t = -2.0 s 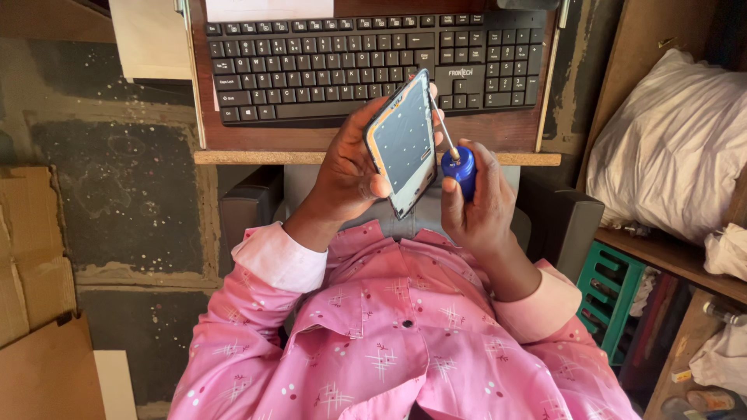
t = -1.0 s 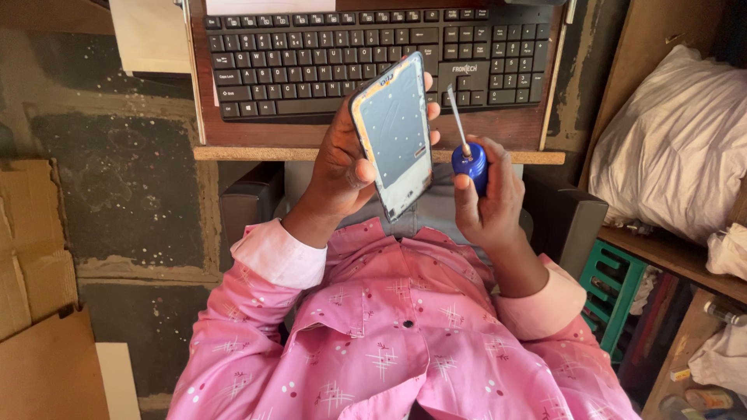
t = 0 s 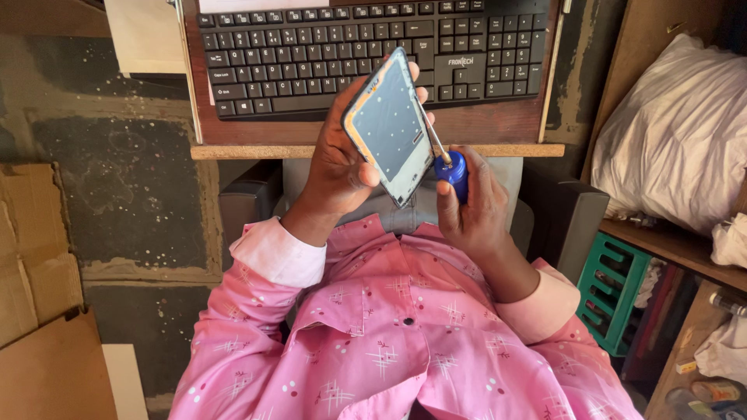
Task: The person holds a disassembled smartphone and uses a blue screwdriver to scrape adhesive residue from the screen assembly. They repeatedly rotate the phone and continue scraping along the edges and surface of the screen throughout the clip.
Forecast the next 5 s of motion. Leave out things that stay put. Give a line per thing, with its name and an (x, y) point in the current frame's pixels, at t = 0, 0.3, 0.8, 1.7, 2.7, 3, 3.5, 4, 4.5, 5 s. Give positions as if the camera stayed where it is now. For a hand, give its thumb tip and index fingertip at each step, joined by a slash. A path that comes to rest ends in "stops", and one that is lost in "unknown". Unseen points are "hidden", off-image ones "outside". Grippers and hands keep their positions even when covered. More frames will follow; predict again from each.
blue electric screwdriver: (451, 170) (455, 170) (455, 171) (477, 157) (462, 166) (460, 165) (453, 168) (453, 175) (456, 165) (452, 174)
left hand: (369, 179)/(375, 79) (363, 182)/(367, 81) (361, 181)/(373, 80) (357, 169)/(375, 79) (360, 172)/(371, 78) (361, 171)/(372, 74) (359, 172)/(372, 69) (365, 170)/(371, 74) stops
right hand: (439, 179)/(459, 146) (445, 179)/(462, 148) (445, 178)/(465, 146) (461, 163)/(490, 127) (449, 173)/(473, 140) (447, 172)/(470, 139) (444, 174)/(461, 145) (444, 183)/(460, 153) (447, 174)/(463, 146) (442, 183)/(459, 153)

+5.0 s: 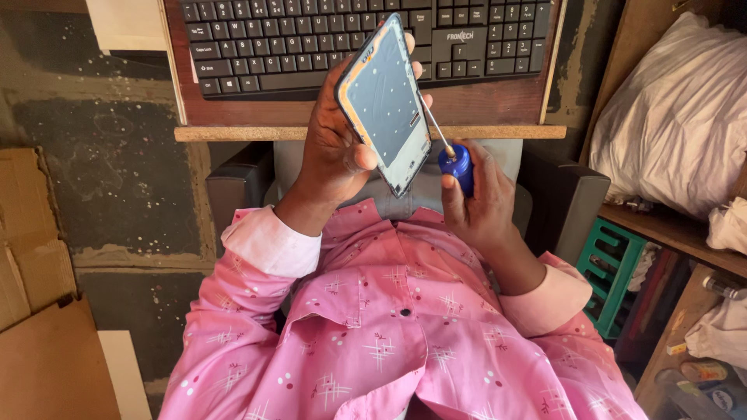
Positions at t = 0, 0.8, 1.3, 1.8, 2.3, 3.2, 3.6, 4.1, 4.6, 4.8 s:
left hand: (365, 164)/(366, 60) (364, 167)/(376, 64) stops

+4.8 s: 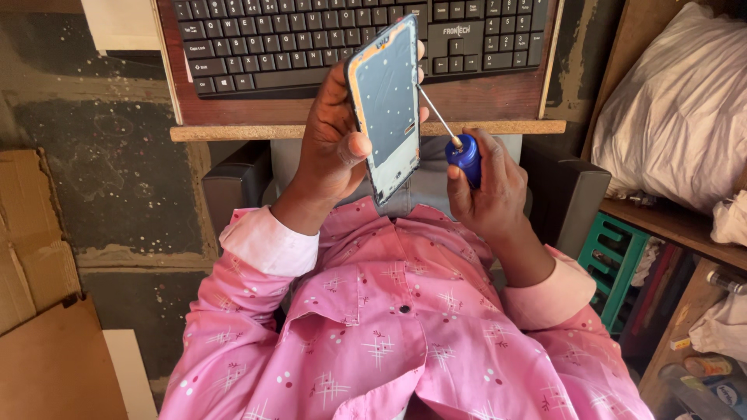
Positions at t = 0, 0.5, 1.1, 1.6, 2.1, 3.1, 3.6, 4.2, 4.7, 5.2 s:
disassembled smartphone frame: (388, 107) (375, 89) (388, 98) (374, 50) (357, 47) (380, 40) (380, 40) (364, 34) (333, 20) (328, 31)
blue electric screwdriver: (462, 154) (473, 156) (458, 149) (470, 146) (465, 153) (510, 149) (425, 123) (416, 135) (447, 110) (438, 118)
left hand: (359, 147)/(374, 62) (344, 111)/(366, 45) (357, 121)/(378, 56) (347, 38)/(361, 11) (410, 119)/(420, 80) (137, 149)/(119, 150) (378, 73)/(345, 47) outside (256, 27)/outside (280, 75)/outside
right hand: (450, 162)/(473, 128) (460, 163)/(479, 130) (449, 157)/(464, 126) (460, 156)/(471, 127) (453, 164)/(469, 131) (523, 140)/(498, 118) (426, 93)/(401, 94) (423, 119)/(392, 105) (442, 121)/(448, 83) (430, 130)/(441, 91)

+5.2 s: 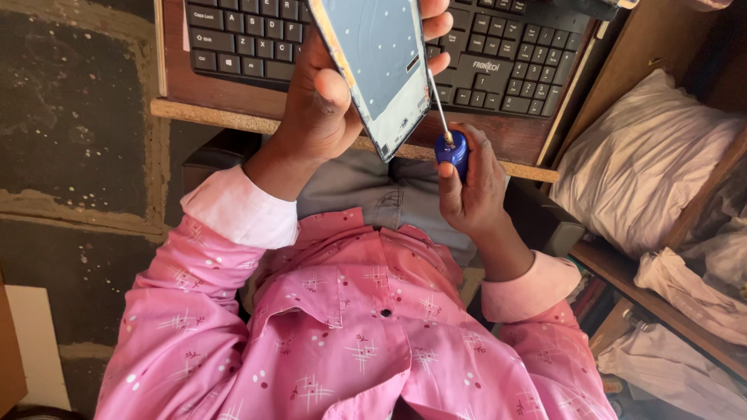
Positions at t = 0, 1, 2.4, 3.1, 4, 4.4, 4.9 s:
disassembled smartphone frame: (376, 52) (391, 63) (390, 72) (380, 62) (383, 57) (371, 47) (370, 50)
left hand: (326, 94)/outside (346, 98)/(401, 11) (346, 104)/(414, 8) (332, 89)/outside (341, 92)/outside (328, 77)/outside (334, 82)/outside

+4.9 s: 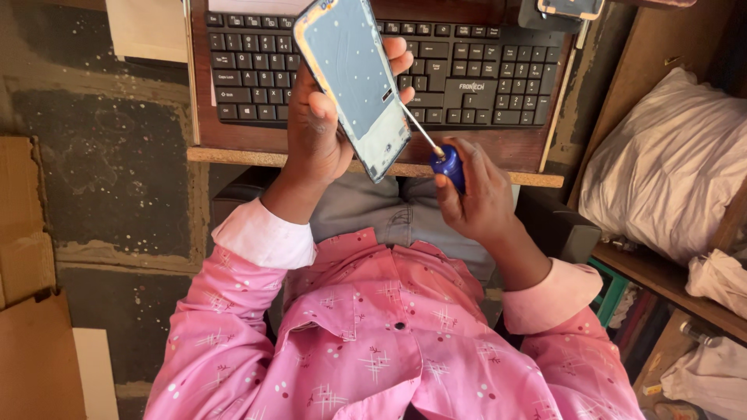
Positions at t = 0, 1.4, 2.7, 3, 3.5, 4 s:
disassembled smartphone frame: (354, 83) (362, 85) (366, 84) (373, 88) (352, 78) (345, 75)
blue electric screwdriver: (447, 165) (460, 154) (447, 157) (448, 156) (445, 161) (444, 162)
left hand: (319, 112)/(357, 32) (325, 112)/(361, 40) (333, 114)/(364, 41) (341, 118)/(372, 48) (313, 108)/(349, 30) (301, 108)/(349, 32)
right hand: (436, 174)/(452, 138) (450, 162)/(465, 129) (437, 167)/(455, 132) (440, 164)/(455, 130) (434, 170)/(451, 137) (433, 170)/(450, 137)

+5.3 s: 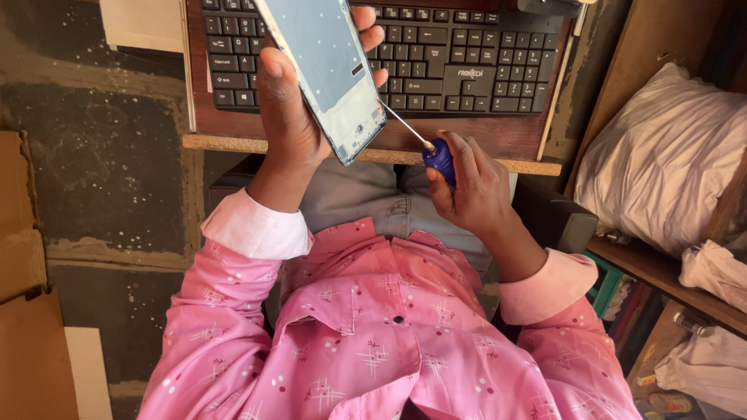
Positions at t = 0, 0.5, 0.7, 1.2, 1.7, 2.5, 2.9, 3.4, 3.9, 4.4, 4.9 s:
disassembled smartphone frame: (323, 61) (322, 59) (325, 61) (315, 56) (319, 73) (324, 68) (324, 68) (320, 64) (314, 67) (310, 64) (299, 46)
blue electric screwdriver: (438, 157) (437, 158) (437, 158) (437, 158) (457, 147) (441, 166) (440, 165) (436, 167) (442, 166) (439, 167) (434, 167)
left hand: (263, 71)/(333, 13) (258, 69)/(334, 10) (264, 73)/(337, 14) (255, 79)/(326, 8) (262, 95)/(333, 22) (280, 110)/(326, 18) (280, 108)/(326, 20) (273, 105)/(321, 15) (264, 99)/(319, 13) (261, 104)/(317, 10) (234, 77)/(318, 2)
right hand: (427, 167)/(444, 130) (427, 167)/(445, 131) (426, 167)/(443, 130) (426, 167)/(443, 131) (449, 154)/(464, 123) (430, 175)/(445, 139) (431, 174)/(445, 140) (429, 176)/(438, 145) (433, 176)/(442, 142) (431, 176)/(441, 144) (427, 176)/(436, 144)

